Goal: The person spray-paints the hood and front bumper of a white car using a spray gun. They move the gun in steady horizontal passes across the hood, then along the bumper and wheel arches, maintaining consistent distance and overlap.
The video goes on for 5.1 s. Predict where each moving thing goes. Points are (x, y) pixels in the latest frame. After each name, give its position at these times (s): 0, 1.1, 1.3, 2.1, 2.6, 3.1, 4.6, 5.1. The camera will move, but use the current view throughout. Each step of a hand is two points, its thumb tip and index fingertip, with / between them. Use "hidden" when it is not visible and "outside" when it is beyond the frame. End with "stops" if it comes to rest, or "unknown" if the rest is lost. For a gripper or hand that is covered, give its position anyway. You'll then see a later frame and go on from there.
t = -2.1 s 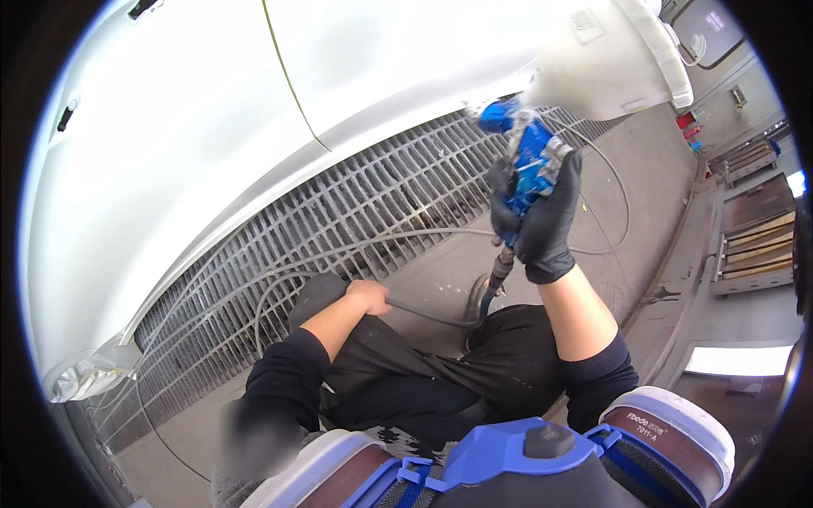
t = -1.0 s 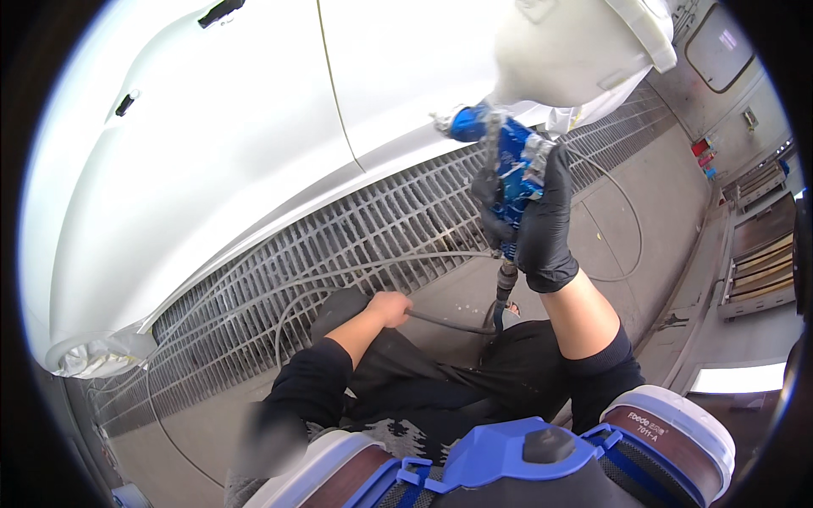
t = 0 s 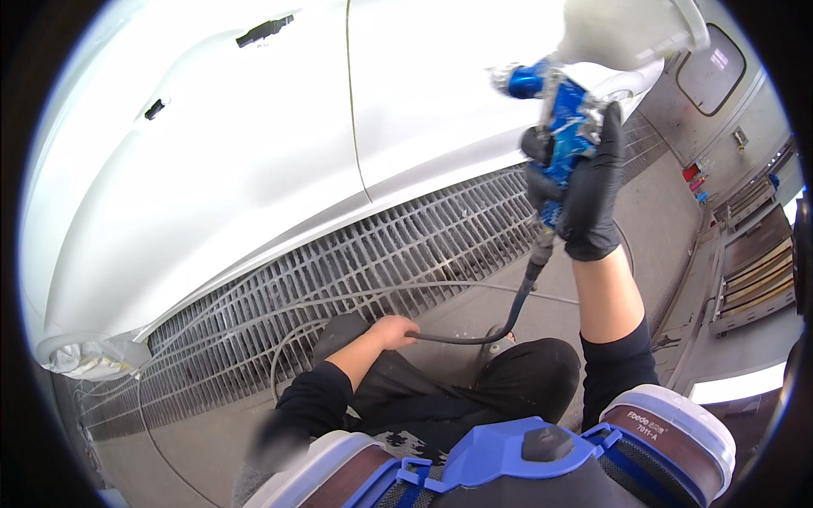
blue spray gun with white cup: (568, 108) (631, 30) outside outside outside (627, 107) (540, 223) (511, 226)
air hose: (489, 338) (517, 293) (520, 293) (536, 252) (538, 227) (529, 287) (456, 282) (467, 292)
left hand: (414, 342)/(415, 333) (428, 326)/(426, 316) (426, 324)/(423, 314) (409, 319)/(403, 308) (406, 314)/(397, 307) (397, 327)/(390, 323) (380, 345)/(370, 347) (380, 353)/(370, 361)
right hand: (615, 104)/(545, 127) (660, 18)/(612, 29) outside unknown

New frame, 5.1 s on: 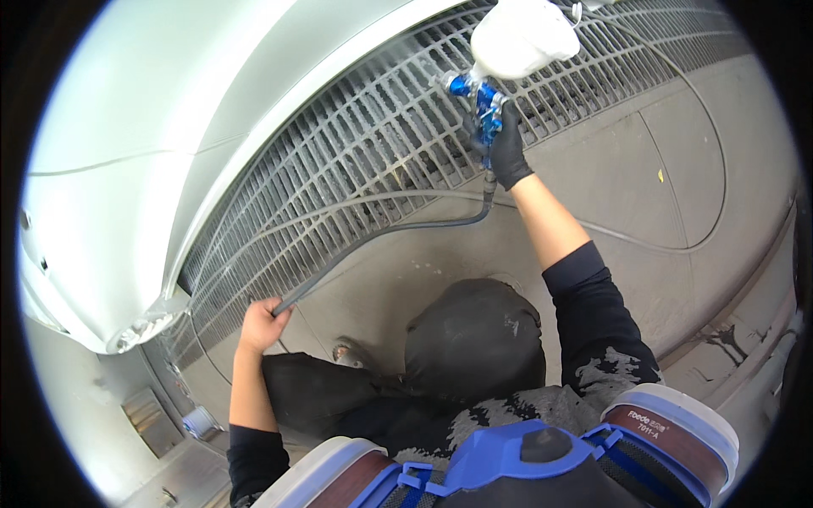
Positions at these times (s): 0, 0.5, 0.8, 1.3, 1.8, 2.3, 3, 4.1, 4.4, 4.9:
blue spray gun with white cup: (489, 102) (595, 59) (612, 55) (592, 52) (641, 28) (602, 38) (562, 33) hidden hidden outside
air hose: (387, 230) (427, 181) (441, 168) (456, 198) (456, 191) (450, 244) (404, 246) (401, 140) (322, 189) (343, 291)
left hand: (290, 309)/(279, 318) (310, 301)/(295, 316) (302, 295)/(289, 309) (318, 306)/(302, 317) (309, 298)/(297, 311) (316, 306)/(305, 315) (297, 290)/(289, 292) (269, 302)/(265, 305) (240, 304)/(241, 309) (242, 311)/(241, 307)
right hand: (502, 100)/(473, 106) (613, 65)/(577, 57) (632, 63)/(595, 53) (619, 51)/(577, 55) (668, 30)/(623, 29) (649, 32)/(585, 38) (636, 14)/(530, 41) unknown

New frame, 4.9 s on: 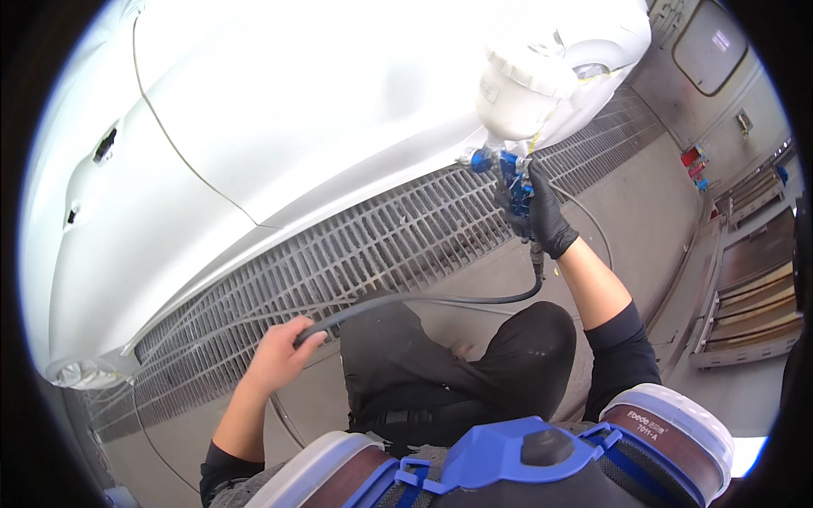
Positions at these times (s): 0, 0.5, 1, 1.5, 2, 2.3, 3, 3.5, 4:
blue spray gun with white cup: (512, 169) (592, 140) (581, 140) (552, 135) (621, 141) (570, 109) (609, 108) (602, 103) (518, 102)
air hose: (432, 298) (460, 251) (482, 246) (484, 264) (482, 221) (471, 256) (475, 248) (477, 238) (483, 281)
left hand: (321, 337)/(313, 337) (355, 324)/(348, 332) (344, 316)/(334, 329) (373, 337)/(359, 344) (364, 324)/(361, 344) (360, 327)/(346, 336) (380, 332)/(365, 345) (376, 333)/(362, 344) (378, 355)/(358, 362)
right hand: (531, 158)/(502, 175) (609, 136)/(576, 144) (600, 138)/(567, 147) (573, 128)/(541, 137) (637, 142)/(613, 135) (591, 114)/(559, 119) (625, 116)/(595, 105) (622, 111)/(589, 100) (555, 97)/(509, 118)

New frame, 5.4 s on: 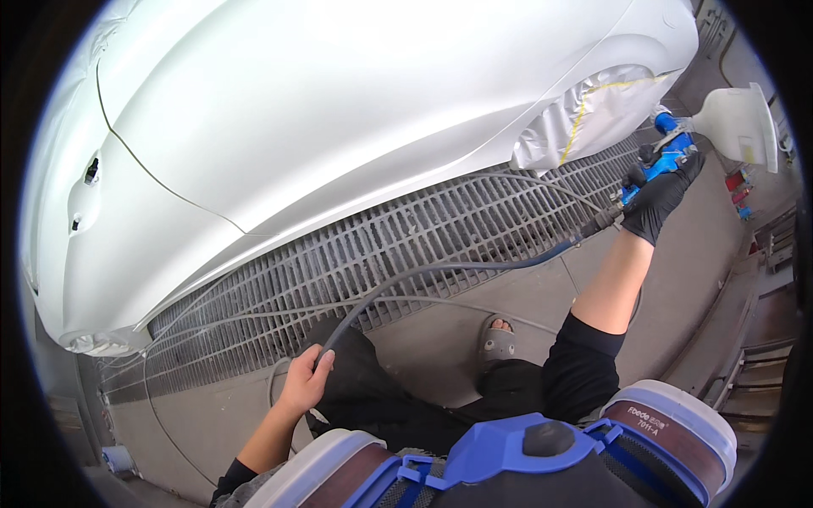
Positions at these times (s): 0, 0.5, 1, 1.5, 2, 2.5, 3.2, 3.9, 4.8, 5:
blue spray gun with white cup: (676, 146) (321, 130) (675, 68) outside outside outside hidden hidden hidden hidden
air hose: (457, 265) (397, 329) (455, 281) (423, 305) (423, 311) (440, 277) (407, 340) (459, 263) (365, 96) (519, 24)
left hand: (333, 355)/(327, 364) (336, 363)/(324, 365) (353, 356)/(344, 364) (347, 361)/(337, 367) (355, 375)/(345, 381) (331, 371)/(329, 379) (349, 379)/(341, 382) (326, 366)/(329, 378) (353, 363)/(345, 372) (363, 380)/(346, 393)
right hand: (693, 144)/(660, 121) (385, 80)/(332, 145) (708, 67)/(649, 56) outside/(526, 9) unknown

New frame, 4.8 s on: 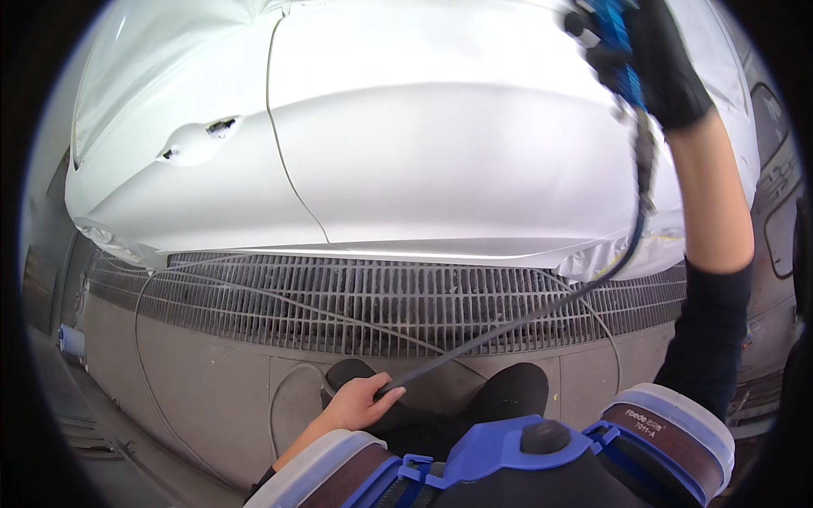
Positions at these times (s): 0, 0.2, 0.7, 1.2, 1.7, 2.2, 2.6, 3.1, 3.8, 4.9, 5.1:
blue spray gun with white cup: (612, 28) (717, 65) (757, 110) outside outside outside (750, 80) hidden hidden (788, 178) (790, 187)
air hose: (546, 310) (618, 302) (668, 320) (312, 449) (287, 472) (668, 413) (749, 327) (744, 331) (777, 233) (775, 273) (766, 262)
left hand: (401, 392)/(386, 395) (420, 410)/(399, 414) (413, 460)/(393, 464) (254, 507)/outside outside outside (443, 479)/(420, 490) (477, 439)/(453, 445) (605, 317)/(562, 344) (684, 393)/(666, 413) (676, 385)/(658, 410)

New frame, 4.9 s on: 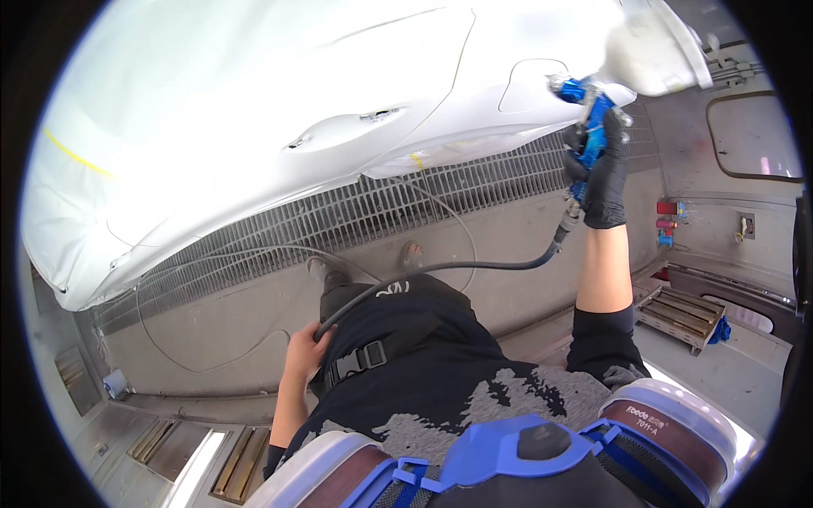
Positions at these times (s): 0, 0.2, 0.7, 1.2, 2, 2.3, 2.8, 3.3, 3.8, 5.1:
blue spray gun with white cup: (598, 109) (611, 122) (303, 173) (373, 154) (534, 149) (361, 189) (407, 185) (577, 175) (447, 185) (493, 227)
air hose: (445, 265) (422, 253) (312, 308) (342, 310) (401, 292) (340, 314) (351, 313) (439, 283) (407, 316) (405, 333)
left hand: (330, 330)/(321, 338) (324, 324)/(317, 335) (280, 340)/(272, 350) (289, 340)/(281, 351) (323, 339)/(315, 350) (290, 350)/(284, 359) (297, 347)/(291, 355) (358, 327)/(350, 336) (361, 374)/(356, 380) (333, 381)/(329, 382)
right hand: (607, 110)/(583, 126) (617, 117)/(592, 118) (301, 217)/(288, 175) (375, 193)/(346, 168) (518, 167)/(506, 159) (357, 222)/(350, 217) (398, 223)/(391, 212) (558, 192)/(551, 183) (440, 222)/(431, 219) (487, 249)/(473, 235)

